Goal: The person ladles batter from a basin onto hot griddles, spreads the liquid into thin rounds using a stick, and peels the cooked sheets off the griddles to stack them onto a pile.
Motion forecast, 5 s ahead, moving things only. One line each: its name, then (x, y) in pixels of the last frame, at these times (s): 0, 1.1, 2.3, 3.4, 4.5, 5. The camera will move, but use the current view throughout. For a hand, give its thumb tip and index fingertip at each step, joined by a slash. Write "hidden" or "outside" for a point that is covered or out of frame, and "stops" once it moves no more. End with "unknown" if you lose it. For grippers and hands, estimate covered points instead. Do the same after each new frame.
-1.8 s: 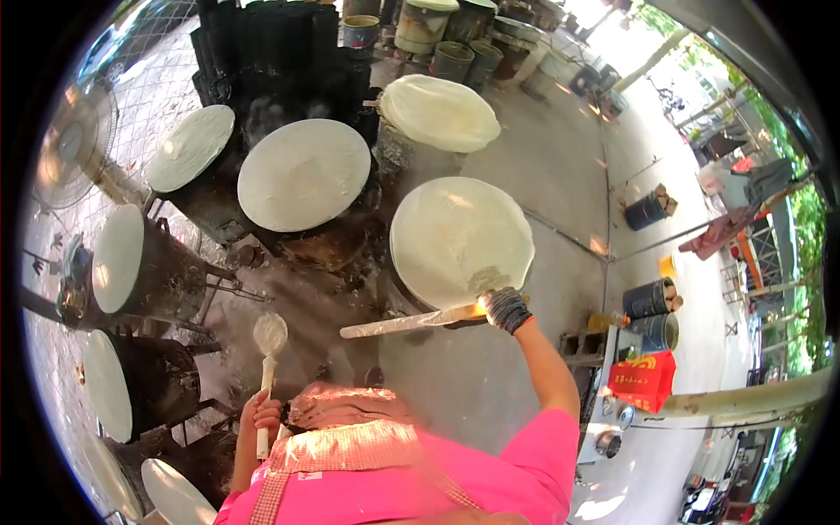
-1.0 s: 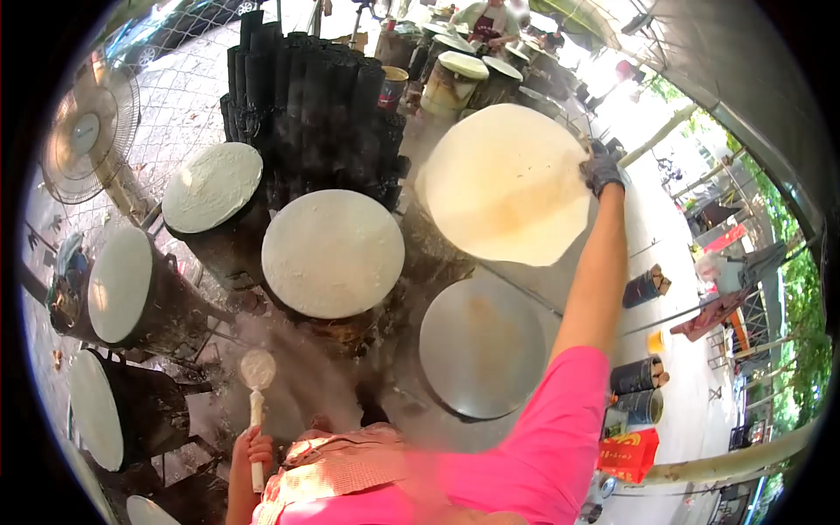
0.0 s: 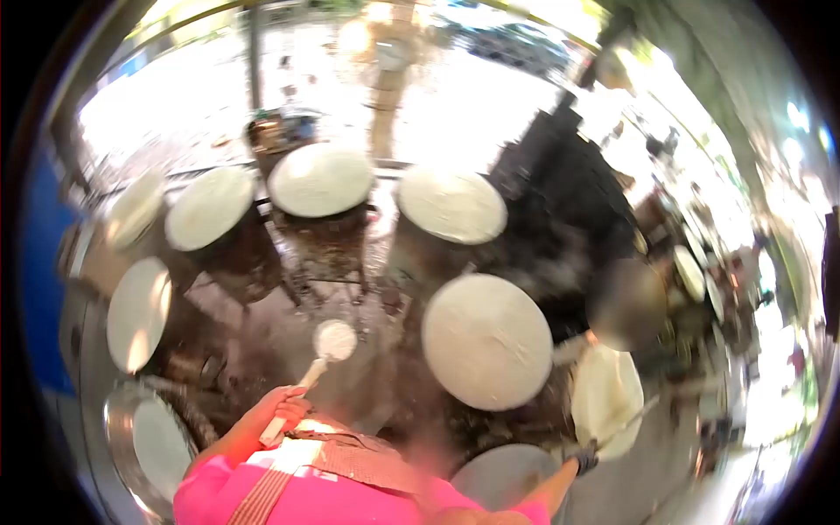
ladle with pale handle: (315, 371) (158, 491) hidden outside (431, 489) (424, 488)
long flat spreading stick: (623, 428) (164, 443) (92, 438) outside (512, 514) outside
left hand: (301, 384)/(303, 385) (165, 498)/(166, 496) unknown
right hand: (591, 444)/(592, 451) (167, 420)/(171, 409) (121, 457)/(119, 452) outside outside outside

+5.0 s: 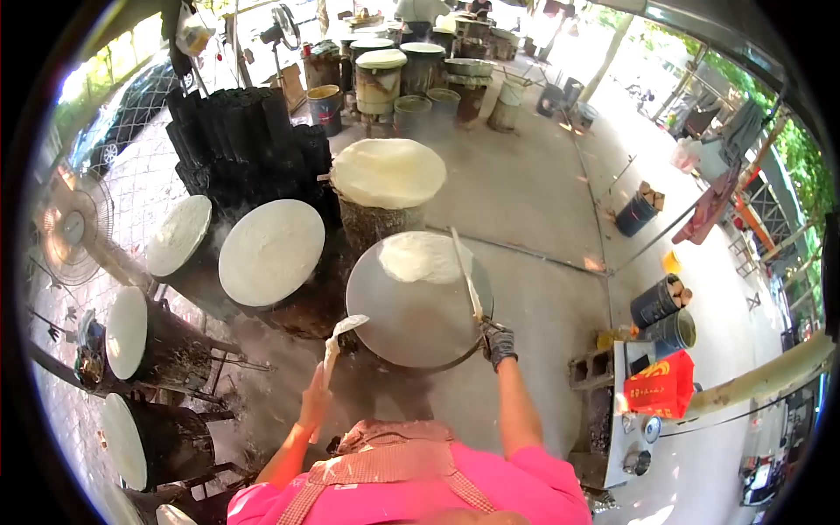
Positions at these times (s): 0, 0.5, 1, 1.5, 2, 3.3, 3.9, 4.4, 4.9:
ladle with pale handle: (331, 352) (331, 358) (314, 402) (310, 427) (312, 439) (285, 473) (319, 453) (347, 441) (325, 444)
long flat spreading stick: (467, 278) (416, 288) (424, 293) (433, 274) (404, 264) (445, 360) (412, 365) (485, 326) (464, 334)
left hand: (325, 392)/(320, 365) (334, 398)/(325, 372) (335, 441)/(315, 418) (336, 459)/(313, 443) (338, 467)/(319, 454) (286, 506)/(294, 488) (315, 484)/(325, 469) (344, 469)/(344, 469) (322, 472)/(320, 479)
right hand: (470, 328)/(470, 329) (461, 319)/(459, 315) (477, 307)/(471, 305) (464, 292)/(456, 284) (457, 277)/(456, 279) (446, 404)/(453, 404) (458, 392)/(464, 394) (495, 358)/(500, 366) (476, 357)/(476, 358)

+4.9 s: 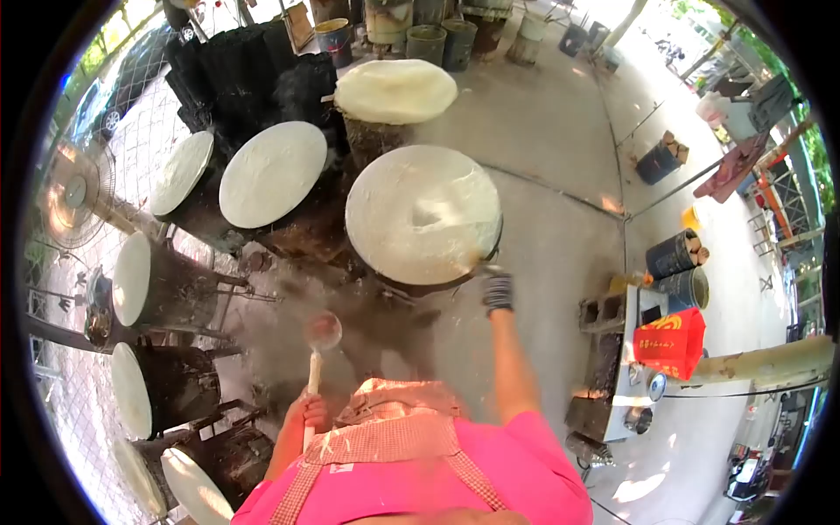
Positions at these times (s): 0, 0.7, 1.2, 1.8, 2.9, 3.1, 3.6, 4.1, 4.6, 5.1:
ladle with pale handle: (315, 366) (299, 330) (368, 252) (265, 315) (204, 464) (195, 456) (175, 429) (169, 428) (188, 450) (200, 474)
long flat spreading stick: (469, 249) (447, 230) (462, 282) (326, 270) (142, 351) (145, 390) (157, 415) (86, 388) hidden hidden
thin round pancake sheet: (131, 390) (131, 390) (131, 390) (131, 390) (131, 390) (131, 390) (128, 395) (109, 393) (81, 400) (100, 453)
left hand: (310, 398)/(307, 405) (295, 350)/(290, 362) (379, 266)/(379, 270) (268, 328)/(267, 332) (211, 465)/(214, 470) (201, 457)/(202, 460) (179, 427)/(177, 425) (173, 426)/(171, 425) (190, 446)/(192, 446) (198, 466)/(199, 466)
right hand: (480, 275)/(481, 277) (487, 267)/(492, 262) (476, 323)/(484, 331) (370, 337)/(383, 321) (158, 335)/(161, 324) (152, 358)/(151, 349) (134, 374)/(135, 376) (89, 371)/(87, 366) (62, 394)/(59, 389) unknown

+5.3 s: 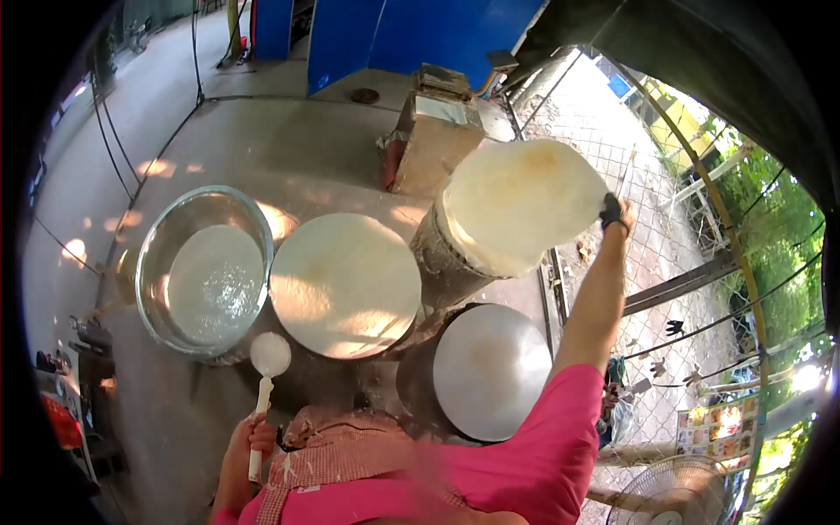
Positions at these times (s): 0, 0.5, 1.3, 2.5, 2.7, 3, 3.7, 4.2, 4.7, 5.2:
ladle with pale handle: (264, 396) (286, 375) (278, 306) (194, 353) (195, 386) (157, 346) (171, 318) (76, 275) (92, 310) (318, 423)
long flat spreading stick: (626, 181) (570, 256) (328, 318) (345, 306) (328, 331) (254, 301) (206, 320) (161, 255) (191, 318) (357, 453)
thin round pancake sheet: (522, 203) (493, 224) stops
left hand: (260, 414)/(257, 420) (275, 395)/(277, 410) (286, 315)/(284, 300) (194, 377)/(192, 389) (195, 391)/(199, 392) (159, 370)/(165, 359) (176, 320)/(173, 325) (76, 285)/(76, 291) (92, 314)/(89, 321) (304, 415)/(310, 427)
right hand: (606, 197)/(604, 204) (538, 263)/(536, 277) (347, 382)/(355, 377) (363, 369)/(367, 372) (363, 385)/(361, 379) (288, 337)/(299, 324) (224, 337)/(236, 339) (193, 304)/(201, 296) (231, 369)/(239, 367) (365, 509)/(369, 506)

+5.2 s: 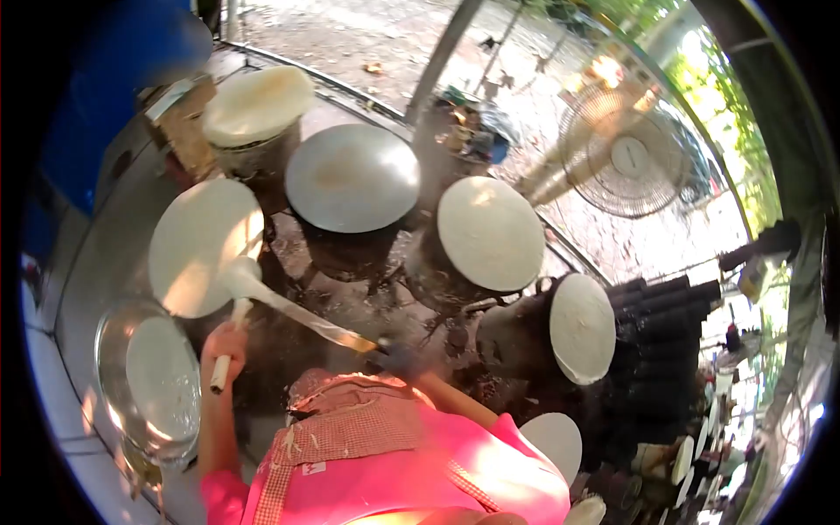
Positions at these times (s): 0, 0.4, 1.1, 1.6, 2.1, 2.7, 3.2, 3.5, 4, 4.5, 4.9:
ladle with pale handle: (239, 314) (340, 165) (311, 107) (262, 216) (266, 227) (276, 262) (272, 282) (270, 291) (268, 313) (236, 333) (220, 356)
long flat spreading stick: (312, 320) (442, 203) (385, 169) (379, 168) (360, 163) (387, 142) (342, 150) (356, 142) (337, 135) (424, 236) (338, 244)
left hand: (228, 321)/(236, 322) (341, 189)/(337, 186) (303, 149)/(302, 123) (253, 257)/(251, 231) (260, 268)/(255, 242) (288, 295)/(280, 280) (282, 308)/(276, 302) (281, 317)/(277, 308) (280, 340)/(277, 330) (241, 366)/(239, 348) (221, 395)/(222, 375)
right hand: (371, 354)/(376, 352) (467, 268)/(469, 266) (392, 201)/(397, 202) (393, 192)/(390, 199) (387, 199)/(387, 192) (406, 172)/(403, 173) (392, 164)/(393, 166) (397, 160)/(395, 162) (388, 151)/(387, 156) (463, 278)/(458, 273) (350, 279)/(356, 279)

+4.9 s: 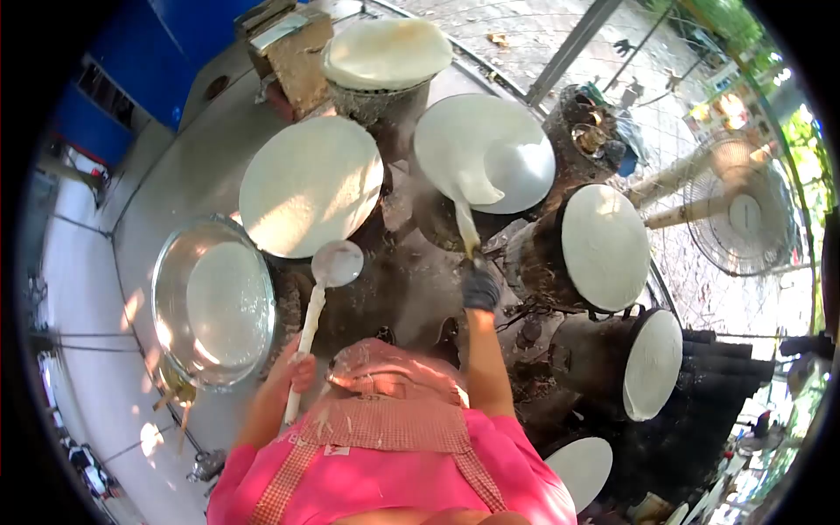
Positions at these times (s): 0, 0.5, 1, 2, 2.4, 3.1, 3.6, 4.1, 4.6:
ladle with pale handle: (314, 311) (305, 315) (349, 296) (384, 282) (359, 271) (428, 163) (402, 209) (370, 304) (305, 402)
long flat spreading stick: (465, 220) (510, 209) (519, 184) (500, 154) (495, 176) (528, 183) (485, 190) (450, 208) (327, 275)
left hand: (305, 353)/(309, 330) (302, 362)/(305, 356) (340, 342)/(350, 322) (372, 325)/(381, 308) (350, 303)/(357, 296) (428, 177)/(422, 184) (406, 226)/(407, 231) (369, 331)/(369, 337) (310, 413)/(309, 427)
right hand: (469, 260)/(473, 260) (501, 254)/(503, 256) (509, 234)/(510, 241) (531, 193)/(543, 187) (517, 232)/(512, 232) (552, 232)/(551, 235) (516, 268)/(522, 256) (491, 273)/(496, 274) (397, 285)/(397, 267)

